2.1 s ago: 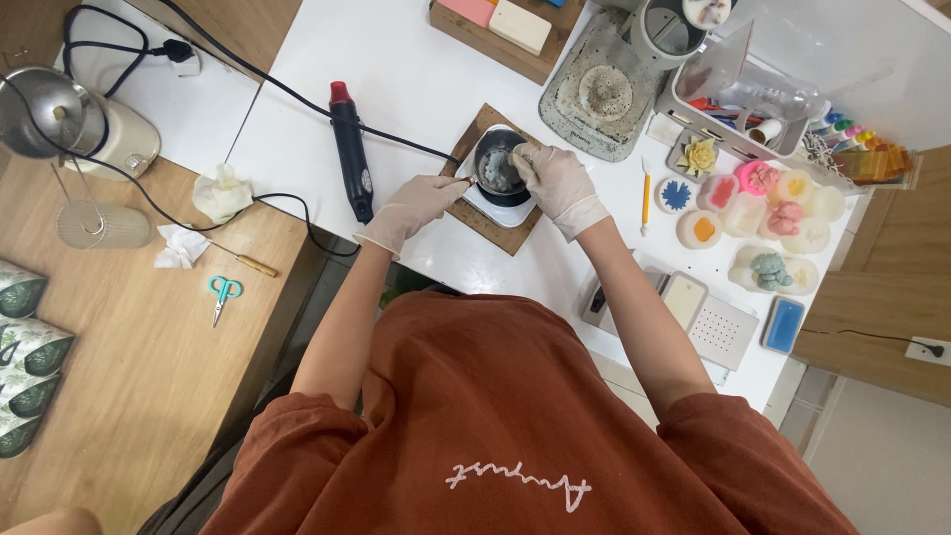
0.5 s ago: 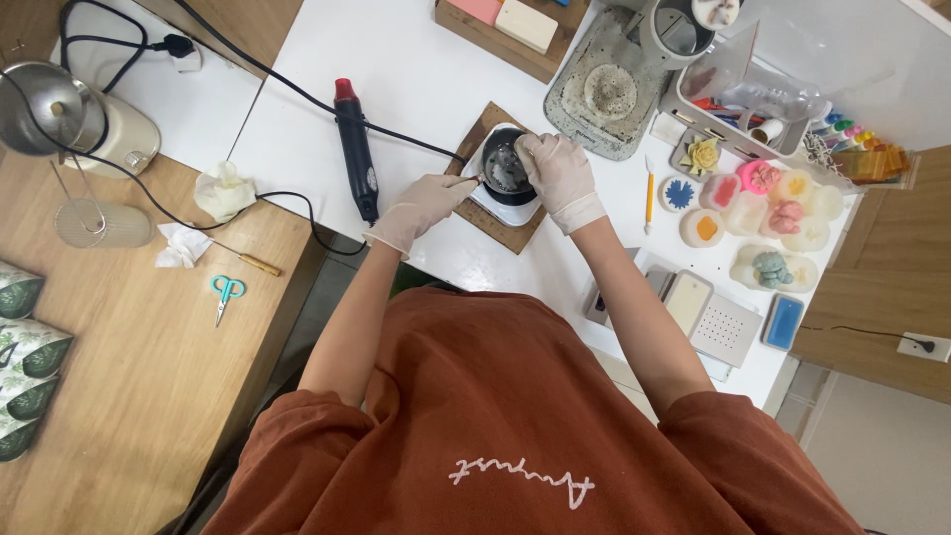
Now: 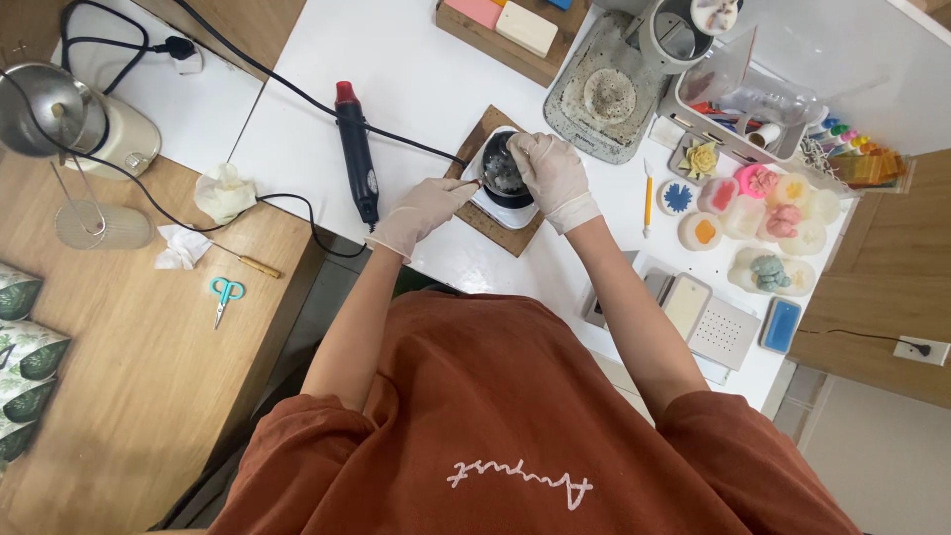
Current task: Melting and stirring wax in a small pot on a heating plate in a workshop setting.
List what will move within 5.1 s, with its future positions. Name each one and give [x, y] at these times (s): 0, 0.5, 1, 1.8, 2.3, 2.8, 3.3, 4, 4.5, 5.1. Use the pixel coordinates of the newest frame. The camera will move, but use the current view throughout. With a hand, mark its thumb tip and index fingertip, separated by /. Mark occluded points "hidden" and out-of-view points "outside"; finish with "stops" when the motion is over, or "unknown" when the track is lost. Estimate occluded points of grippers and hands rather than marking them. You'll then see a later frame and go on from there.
small metal pot with wooden handle: [505, 169] [501, 172] [509, 170] [509, 170] [508, 174] [503, 181] [503, 184] [507, 184] stops
small metal stirring spoon: [507, 158] [506, 162] [514, 165] [521, 163] [512, 178] [507, 181] [512, 176] [516, 176] [512, 183] [514, 188]
left hand: [475, 187]/[470, 190] [475, 190]/[465, 200] [510, 234]/[471, 173] [525, 288]/[494, 213] [472, 223]/[458, 173] [460, 216]/[473, 191] [459, 217]/[475, 192] [466, 216]/[478, 192] [465, 217]/[478, 193] [464, 213]/[467, 200]
right hand: [512, 152]/[514, 147] [513, 155]/[511, 152] [521, 172]/[520, 167] [538, 158]/[535, 161] [521, 184]/[521, 177] [517, 178]/[522, 176] [522, 167]/[525, 173] [529, 164]/[528, 173] [523, 175]/[524, 180] [521, 187]/[528, 186]

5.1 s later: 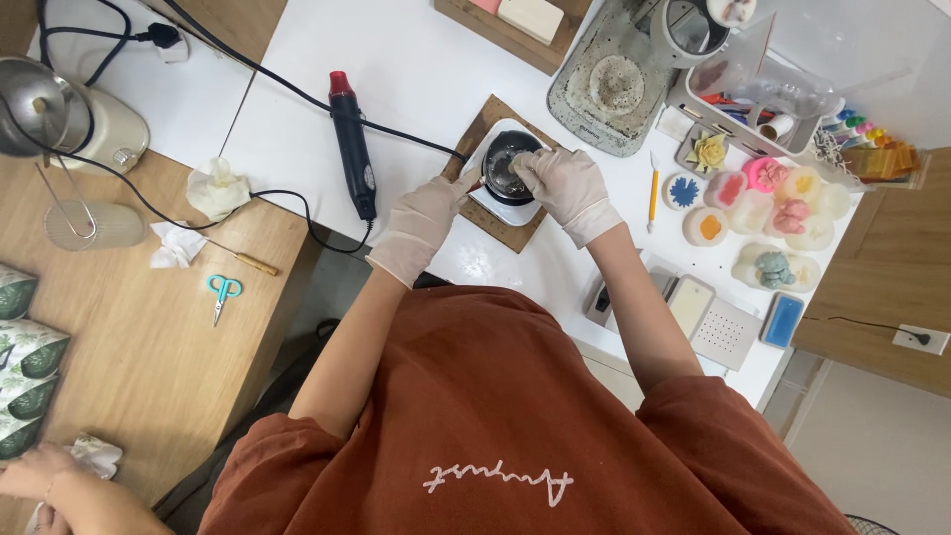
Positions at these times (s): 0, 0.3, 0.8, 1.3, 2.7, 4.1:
small metal stirring spoon: [511, 168] [517, 164] [521, 162] [513, 171] [517, 152] [507, 146]
left hand: [459, 193]/[463, 180] [455, 204]/[476, 172] [450, 208]/[474, 168] [452, 212]/[476, 165] [451, 207]/[472, 168] [449, 204]/[475, 162]
right hand: [519, 167]/[526, 166] [528, 156]/[533, 161] [528, 156]/[530, 160] [521, 173]/[528, 172] [520, 141]/[532, 149] [509, 121]/[524, 125]

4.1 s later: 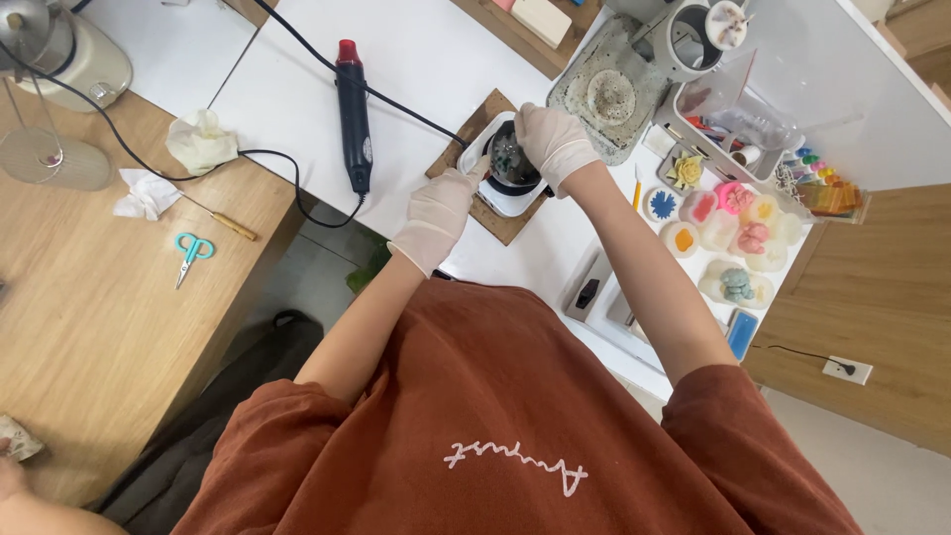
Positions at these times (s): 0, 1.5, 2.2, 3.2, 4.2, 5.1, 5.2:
right hand: [520, 118]/[532, 125] [527, 133]/[533, 134] [529, 126]/[536, 126] [535, 104]/[542, 117] [518, 116]/[520, 133] [524, 106]/[529, 126] [522, 114]/[528, 123]

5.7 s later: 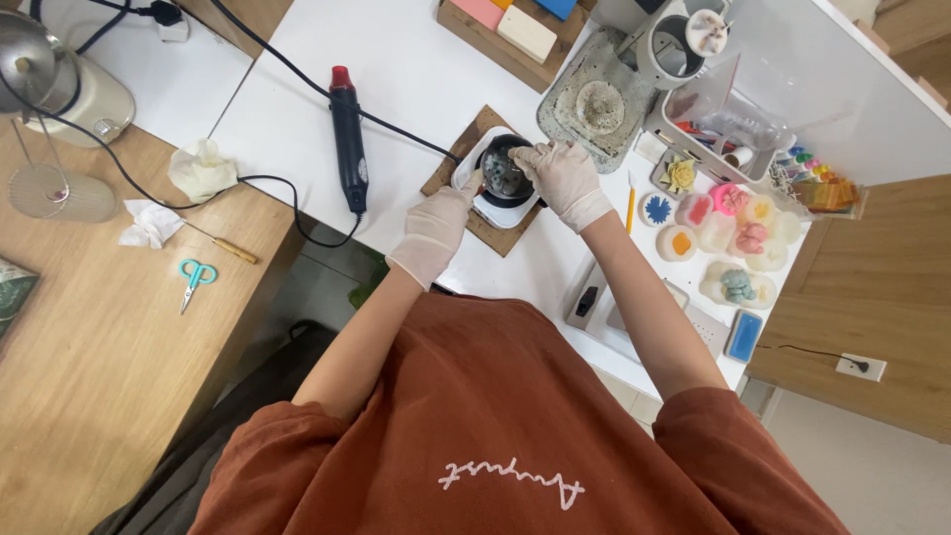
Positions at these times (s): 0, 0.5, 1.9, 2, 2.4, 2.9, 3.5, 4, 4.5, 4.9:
small metal pot with wooden handle: [505, 171] [504, 173] [500, 172] [499, 174] [502, 174] [502, 177] [501, 177] [511, 181] [514, 190] [519, 196]
small metal stirring spoon: [510, 162] [510, 163] [505, 161] [506, 163] [511, 161] [517, 171] [504, 159] [514, 162] [529, 173] [534, 184]
left hand: [450, 210]/[471, 171] [448, 208]/[472, 171] [453, 206]/[471, 173] [450, 208]/[469, 173] [447, 207]/[468, 172] [451, 209]/[471, 171] [457, 206]/[476, 171] [460, 209]/[478, 177] [461, 211]/[485, 181] [449, 202]/[492, 176]
right hand: [517, 163]/[515, 154] [519, 167]/[513, 154] [511, 147]/[519, 145] [514, 145]/[522, 146] [513, 124]/[516, 145] [515, 140]/[523, 155] [507, 130]/[514, 143] [513, 146]/[521, 159] [545, 153]/[542, 166] [541, 187]/[541, 177]

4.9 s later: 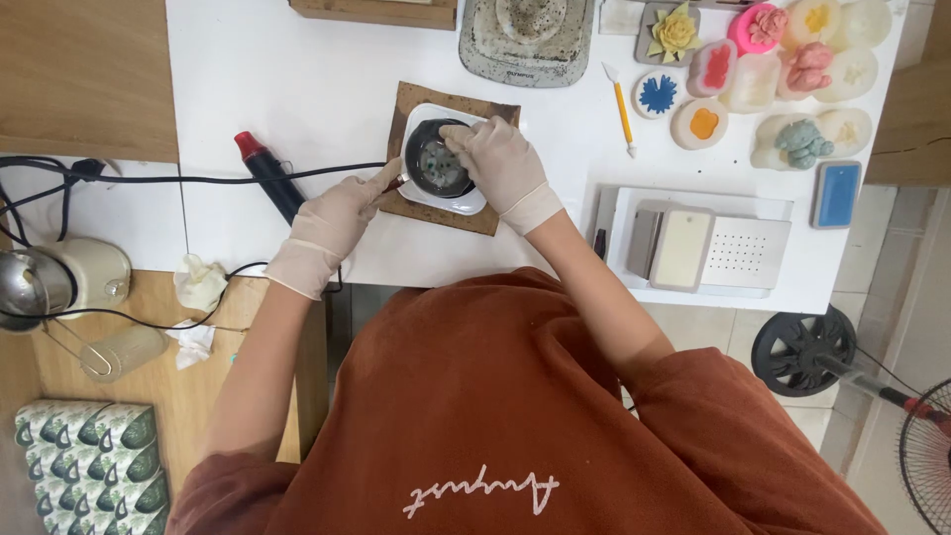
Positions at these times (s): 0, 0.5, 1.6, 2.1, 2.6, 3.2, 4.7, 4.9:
small metal pot with wooden handle: [438, 160] [434, 156] [428, 150] [427, 142] [425, 144] [431, 143] [427, 135] [426, 131]
small metal stirring spoon: [443, 144] [434, 159] [422, 157] [426, 157] [419, 144] [421, 146] [423, 130] [419, 152]
left hand: [367, 206]/[397, 156] [360, 187]/[397, 147] [357, 181]/[392, 142] [360, 167]/[387, 133] [368, 162]/[389, 133] [370, 160]/[391, 134] [370, 157]/[389, 129] [378, 153]/[383, 133]
right hand: [451, 145]/[449, 130] [455, 192]/[443, 187] [437, 160]/[429, 152] [438, 158]/[425, 150] [431, 147]/[425, 136] [426, 154]/[424, 144] [434, 129]/[436, 121] [430, 157]/[430, 150]

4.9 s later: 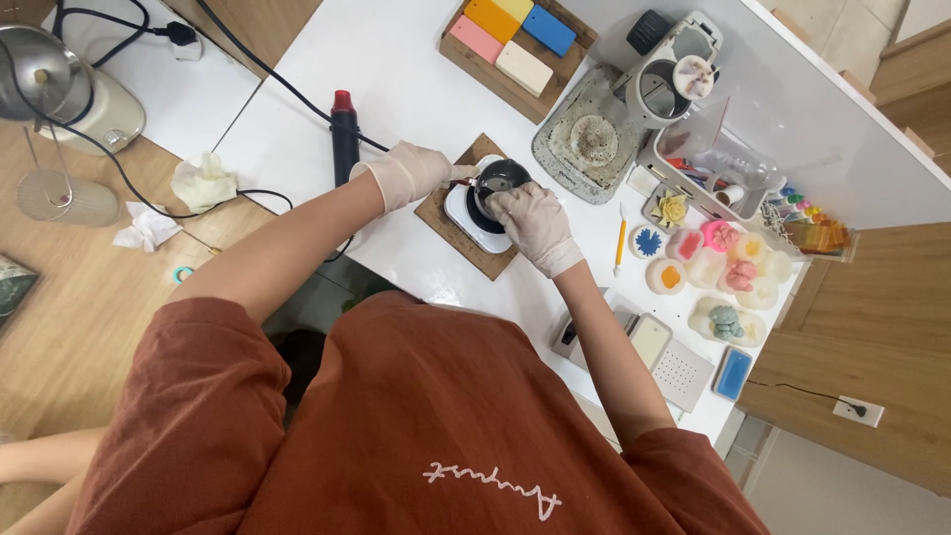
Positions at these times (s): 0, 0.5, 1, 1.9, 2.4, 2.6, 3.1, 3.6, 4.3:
small metal stirring spoon: [492, 196] [502, 197] [515, 182] [521, 196] [510, 195] [512, 197] [511, 194] [504, 195] [495, 178]
left hand: [460, 181]/[464, 170] [464, 178]/[451, 170] [432, 174]/[473, 171] [452, 224]/[468, 198] [465, 234]/[464, 228] [470, 230]/[476, 237] [473, 230]/[480, 243] [469, 229]/[474, 235] [476, 228]/[478, 253]
right hand: [499, 204]/[501, 199] [509, 205]/[504, 194] [523, 181]/[523, 186] [547, 181]/[534, 192] [541, 174]/[530, 185] [541, 173]/[532, 184] [539, 167]/[533, 178] [521, 175]/[516, 181] [515, 157]/[514, 160]

